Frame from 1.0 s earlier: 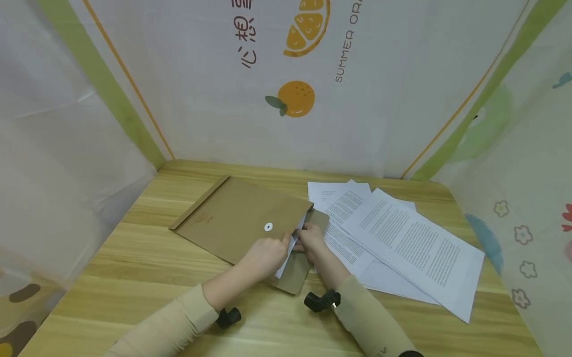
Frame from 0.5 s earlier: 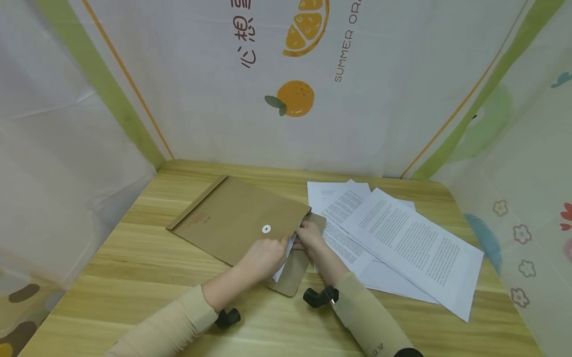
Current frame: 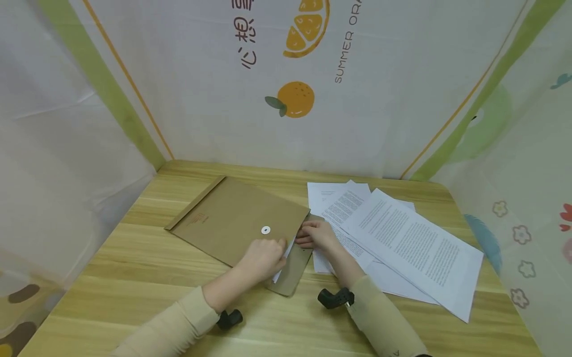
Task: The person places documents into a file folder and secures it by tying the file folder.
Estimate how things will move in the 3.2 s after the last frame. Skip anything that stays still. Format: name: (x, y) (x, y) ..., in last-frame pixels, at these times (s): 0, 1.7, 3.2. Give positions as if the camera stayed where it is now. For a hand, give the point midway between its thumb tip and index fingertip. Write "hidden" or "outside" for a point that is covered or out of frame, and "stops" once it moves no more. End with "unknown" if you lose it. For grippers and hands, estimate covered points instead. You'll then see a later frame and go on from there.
left hand: (276, 256) (346, 238) (364, 248)
right hand: (297, 229) (426, 213) (422, 221)

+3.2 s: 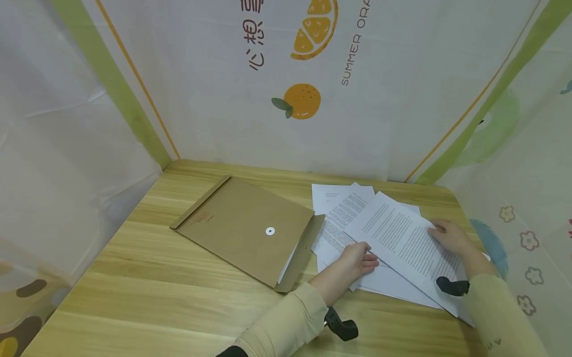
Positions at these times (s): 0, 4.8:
left hand: (368, 250) (277, 260)

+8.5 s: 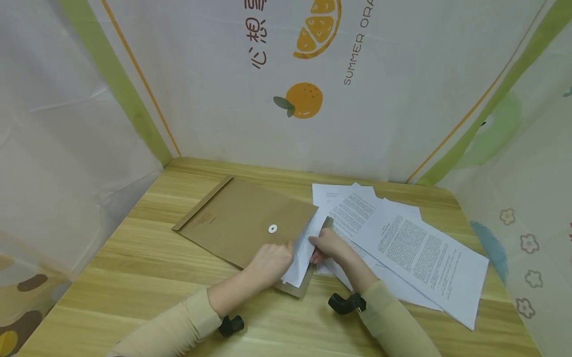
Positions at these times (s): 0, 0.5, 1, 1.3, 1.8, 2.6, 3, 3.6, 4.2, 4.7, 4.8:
left hand: (283, 250) (282, 252) (283, 250) (282, 255) (286, 259) (336, 242) (351, 249) (371, 259) (380, 259) (385, 260) (384, 260)
right hand: (307, 246) (295, 241) (291, 237) (293, 239) (308, 232) (391, 222) (420, 218) (434, 225) stops

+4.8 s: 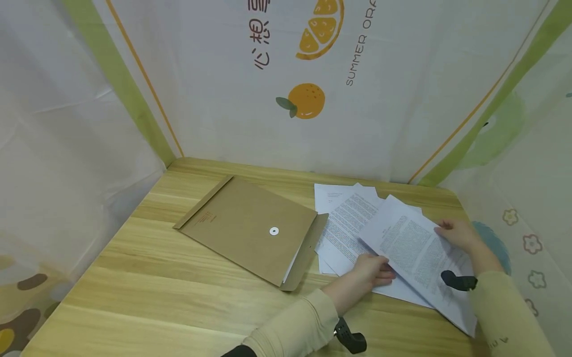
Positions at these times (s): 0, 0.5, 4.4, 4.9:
printed white document sheets: (420, 254) (415, 249) hidden (360, 265)
left hand: (386, 260) (380, 254) (288, 245) (290, 244)

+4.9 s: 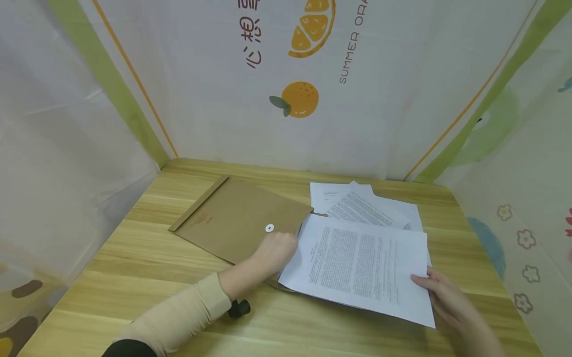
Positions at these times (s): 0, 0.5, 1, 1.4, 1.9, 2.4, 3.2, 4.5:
printed white document sheets: (356, 264) (352, 255) (345, 255) (337, 254) (318, 247) (311, 241) (306, 241) (302, 242)
right hand: (405, 274) (402, 264) (392, 267) (382, 264) (346, 248) (328, 239) (304, 237) (293, 235)

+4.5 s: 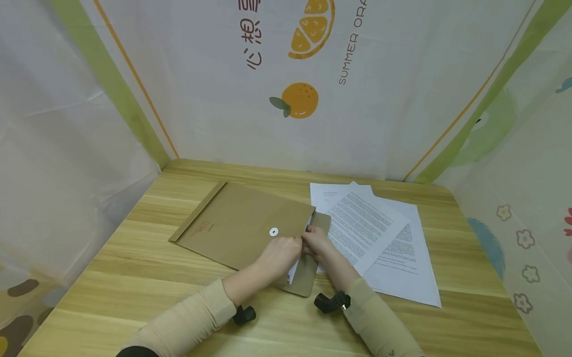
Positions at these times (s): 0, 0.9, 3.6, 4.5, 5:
white document with dense text: (359, 230) (359, 230) (359, 232) (385, 210) (378, 210)
left hand: (290, 248) (294, 254) (324, 200) (349, 187) (343, 188)
right hand: (293, 236) (314, 228) (380, 229) unknown

